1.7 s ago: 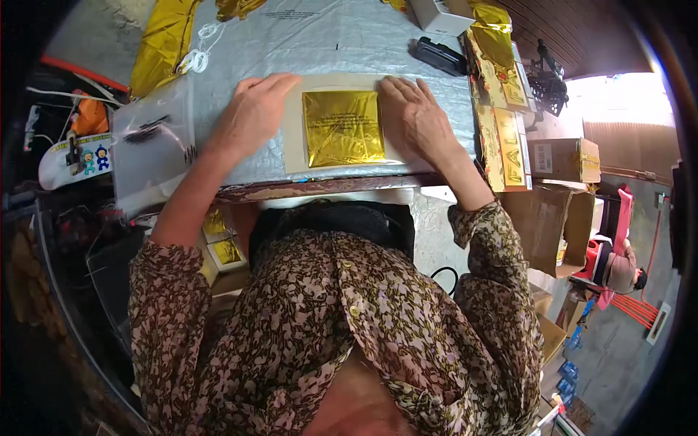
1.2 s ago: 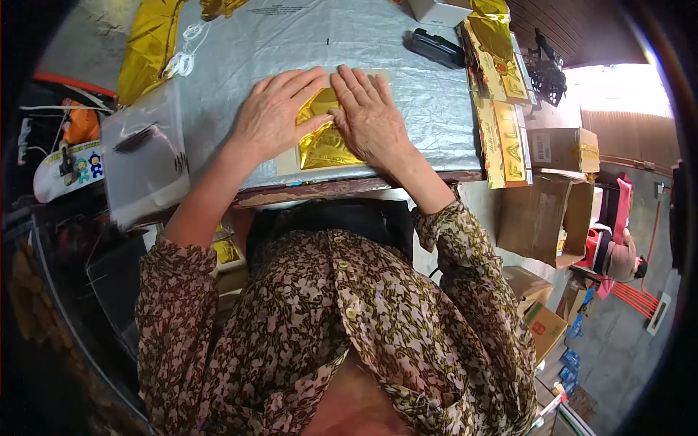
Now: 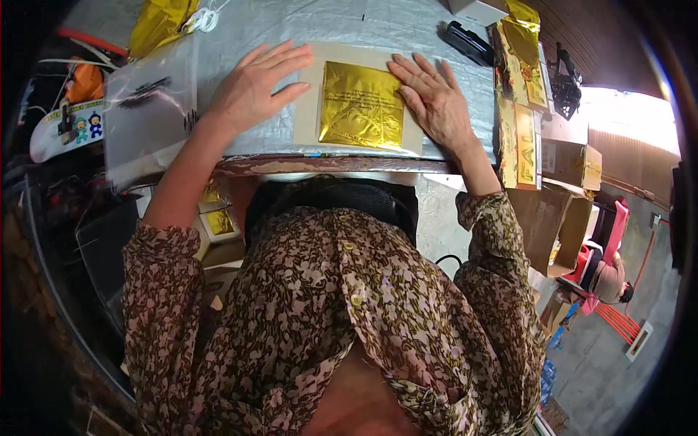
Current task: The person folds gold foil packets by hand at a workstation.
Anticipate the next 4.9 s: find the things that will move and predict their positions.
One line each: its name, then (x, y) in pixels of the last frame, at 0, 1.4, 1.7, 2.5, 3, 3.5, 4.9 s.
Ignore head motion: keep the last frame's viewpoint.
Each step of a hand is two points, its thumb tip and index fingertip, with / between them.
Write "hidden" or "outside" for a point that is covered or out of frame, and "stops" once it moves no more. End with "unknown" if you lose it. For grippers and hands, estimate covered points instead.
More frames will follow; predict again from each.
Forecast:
gold foil packet with card backing: (360, 101) (191, 243) (204, 254) (219, 221) (219, 221) hidden hidden
gold foil packet with card backing: hidden hidden hidden outside outside outside (310, 86)
left hand: (302, 86)/(307, 58) (141, 308)/(141, 299) (175, 263)/(176, 262) (208, 238)/(198, 232) (170, 0)/outside outside (358, 29)/(362, 19)
right hand: (403, 90)/(392, 62) (397, 137)/(386, 129) (401, 140)/(396, 132) (400, 139)/(394, 133) (403, 137)/(402, 128) (407, 133)/(407, 123) (401, 42)/(406, 9)

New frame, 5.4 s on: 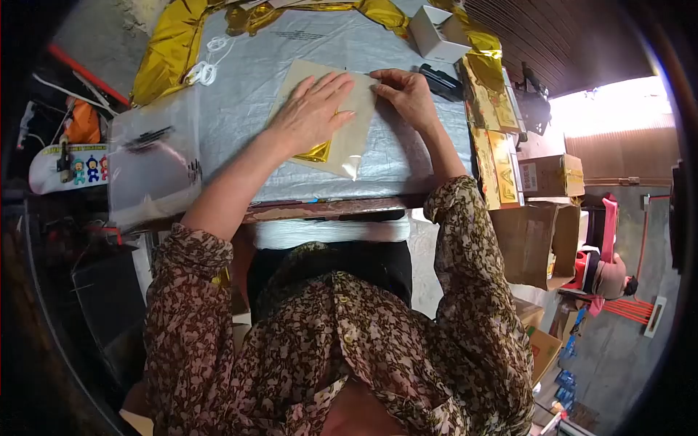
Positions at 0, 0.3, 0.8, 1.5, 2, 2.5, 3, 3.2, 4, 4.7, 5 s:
gold foil packet with card backing: (324, 118) (322, 117) (323, 118) (321, 118) (323, 118) (325, 118) (325, 120) (325, 121) (329, 121) (329, 126) (336, 127)
left hand: (350, 115)/(347, 82) (348, 117)/(347, 83) (349, 115)/(346, 84) (350, 116)/(348, 84) (350, 115)/(348, 86) (347, 111)/(350, 87) (344, 111)/(352, 87) (344, 110)/(353, 87) (347, 114)/(353, 89) (305, 132)/(283, 124) (316, 132)/(323, 120)
right hand: (374, 86)/(371, 77) (376, 83)/(375, 77) (377, 83)/(379, 82) (372, 87)/(366, 80) (383, 98)/(369, 87) (388, 111)/(387, 105) (376, 139)/(361, 127) (373, 136)/(361, 126) (382, 166)/(366, 156) (371, 162)/(371, 146) (334, 182)/(349, 135)

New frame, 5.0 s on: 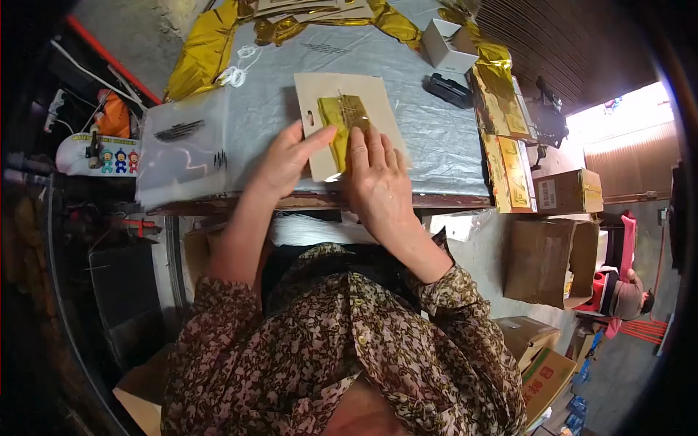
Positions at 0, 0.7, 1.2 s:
gold foil packet with card backing: (349, 123) (425, 43) (358, 82)
left hand: (330, 126)/(338, 118) (316, 124)/(312, 102) (315, 157)/(311, 132)
right hand: (346, 173)/(359, 130) (443, 78)/(445, 72) (375, 97)/(372, 87)

